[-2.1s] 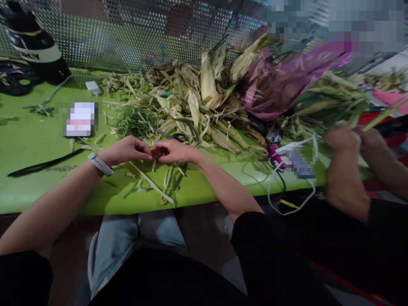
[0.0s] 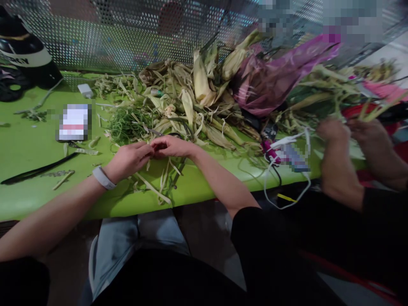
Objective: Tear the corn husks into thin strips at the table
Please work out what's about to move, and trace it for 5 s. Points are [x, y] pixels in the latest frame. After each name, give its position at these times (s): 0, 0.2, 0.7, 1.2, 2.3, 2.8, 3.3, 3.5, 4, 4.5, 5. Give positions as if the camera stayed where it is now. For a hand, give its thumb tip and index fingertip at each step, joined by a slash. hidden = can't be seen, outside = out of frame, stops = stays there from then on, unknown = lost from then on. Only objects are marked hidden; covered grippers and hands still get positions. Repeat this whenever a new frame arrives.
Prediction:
knotted pale corn husk strip: [150, 161] [150, 161] [153, 162] [153, 162] [152, 160] [150, 159] [150, 147] [154, 147] [153, 147] [153, 146] [152, 152]
left hand: [150, 156]/[153, 156] [151, 156]/[152, 157] [154, 158]/[155, 159] [152, 159]/[154, 158] [151, 164]/[152, 162] [140, 162]/[145, 164] [145, 154]/[139, 161] [148, 157]/[138, 162] [154, 146]/[150, 156] [148, 138]/[147, 145] [159, 155]/[155, 157]
right hand: [156, 158]/[148, 153] [156, 157]/[150, 155] [156, 159]/[155, 157] [158, 159]/[156, 156] [163, 159]/[159, 156] [168, 158]/[166, 158] [159, 137]/[163, 140] [161, 136]/[168, 139] [155, 140]/[162, 143] [155, 143]/[160, 146] [152, 144]/[150, 143]

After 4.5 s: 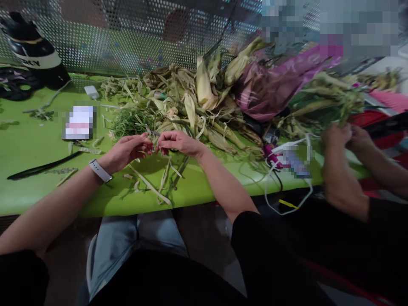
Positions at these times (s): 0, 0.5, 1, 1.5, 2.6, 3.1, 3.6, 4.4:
knotted pale corn husk strip: [155, 146] [154, 152] [156, 153] [155, 156] [156, 145] [152, 137] [154, 135] [151, 133]
left hand: [150, 139]/[149, 146] [160, 155]/[156, 157] [156, 151]/[154, 147] [153, 155]/[153, 151] [150, 149]/[155, 146] [146, 134]/[145, 134] [148, 140]/[151, 129] [159, 149]/[155, 135]
right hand: [157, 143]/[161, 146] [154, 145]/[152, 143] [159, 152]/[157, 152] [160, 160]/[161, 159] [161, 145]/[159, 145] [169, 144]/[171, 143] [165, 132]/[168, 135] [167, 118]/[164, 126]

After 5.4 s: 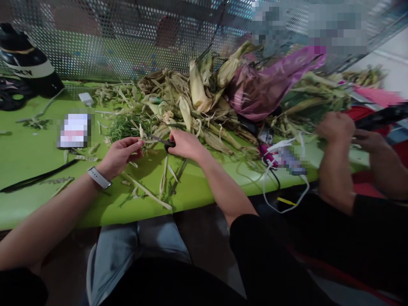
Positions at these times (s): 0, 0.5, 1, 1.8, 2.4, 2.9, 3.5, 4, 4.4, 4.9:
knotted pale corn husk strip: [142, 136] [139, 132] [130, 126] [130, 126] [130, 126] [128, 125] [130, 126] [134, 125] [136, 133] [135, 132]
black-handled scissors: [164, 143] [170, 138] [167, 142] [159, 141] [157, 140] [154, 141] [152, 141] [162, 138] [165, 144] [165, 144]
left hand: [145, 142]/[143, 142] [142, 138]/[141, 137] [135, 133]/[129, 132] [136, 134]/[129, 132] [136, 134]/[129, 133] [134, 134]/[126, 132] [135, 135]/[129, 132] [134, 134]/[132, 128] [134, 136]/[128, 129] [133, 135]/[127, 132]
right hand: [171, 149]/[172, 142] [174, 145]/[178, 143] [163, 149]/[170, 148] [161, 143]/[167, 151] [159, 141]/[163, 153] [159, 140]/[161, 153] [156, 140]/[159, 153] [166, 140]/[170, 148] [169, 147]/[174, 152] [170, 146]/[173, 152]

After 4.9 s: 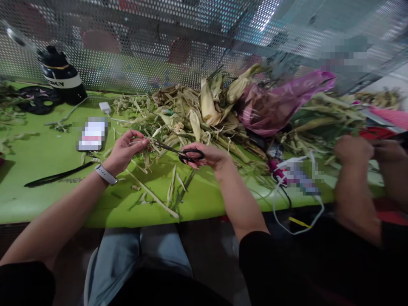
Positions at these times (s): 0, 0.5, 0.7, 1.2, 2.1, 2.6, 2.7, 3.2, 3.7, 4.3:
knotted pale corn husk strip: [150, 139] [151, 144] [151, 143] [151, 143] [153, 148] [148, 151] [148, 150] [155, 146] stops
left hand: [149, 142]/[142, 139] [151, 146]/[146, 141] [151, 147]/[147, 141] [152, 146]/[147, 141] [147, 151]/[149, 144] [141, 155]/[146, 146] [142, 154]/[146, 146] [153, 147]/[148, 142] [156, 150]/[153, 139] [155, 148]/[152, 141]

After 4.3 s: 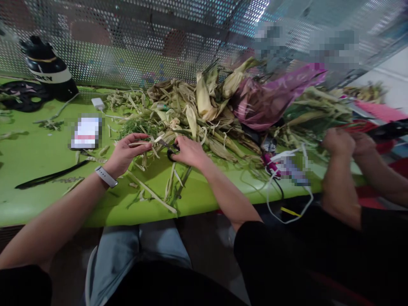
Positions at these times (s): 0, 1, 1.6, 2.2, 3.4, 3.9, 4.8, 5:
knotted pale corn husk strip: [153, 143] [147, 138] [142, 133] [140, 130] [151, 140] [147, 140] [154, 146] [154, 146]
black-handled scissors: [171, 150] [186, 131] [175, 141] [173, 142] [168, 151] [170, 148] [169, 154] [169, 155]
left hand: [152, 146]/[149, 138] [147, 141]/[143, 136] [142, 136]/[136, 132] [142, 136]/[137, 131] [151, 145]/[147, 136] [148, 141]/[148, 140] [152, 151]/[153, 152] [153, 151]/[153, 153]
right hand: [173, 155]/[176, 144] [190, 138]/[191, 131] [181, 155]/[177, 147] [172, 153]/[175, 150] [161, 160]/[171, 154] [162, 155]/[174, 152] [167, 166]/[174, 160] [167, 166]/[174, 160]

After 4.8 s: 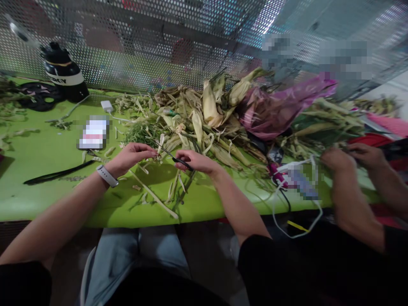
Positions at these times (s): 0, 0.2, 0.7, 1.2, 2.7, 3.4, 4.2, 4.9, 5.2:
knotted pale corn husk strip: [159, 149] [160, 149] [155, 143] [145, 137] [151, 143] [149, 139] [150, 146] [158, 148] [158, 149]
black-handled scissors: [174, 158] [174, 159] [183, 142] [173, 154] [174, 153] [181, 144] [180, 155] hidden hidden
left hand: [158, 154]/[158, 155] [158, 154]/[158, 156] [153, 145]/[155, 142] [146, 142]/[143, 138] [156, 149]/[150, 142] [152, 148]/[147, 141] [153, 143]/[151, 145] [161, 151]/[155, 152] [161, 150]/[154, 153]
right hand: [171, 170]/[178, 164] [171, 170]/[178, 164] [177, 151]/[184, 151] [169, 163]/[175, 163] [167, 160]/[175, 160] [174, 152]/[183, 151] [179, 163]/[180, 151] [166, 156]/[162, 150] [164, 157]/[163, 159]

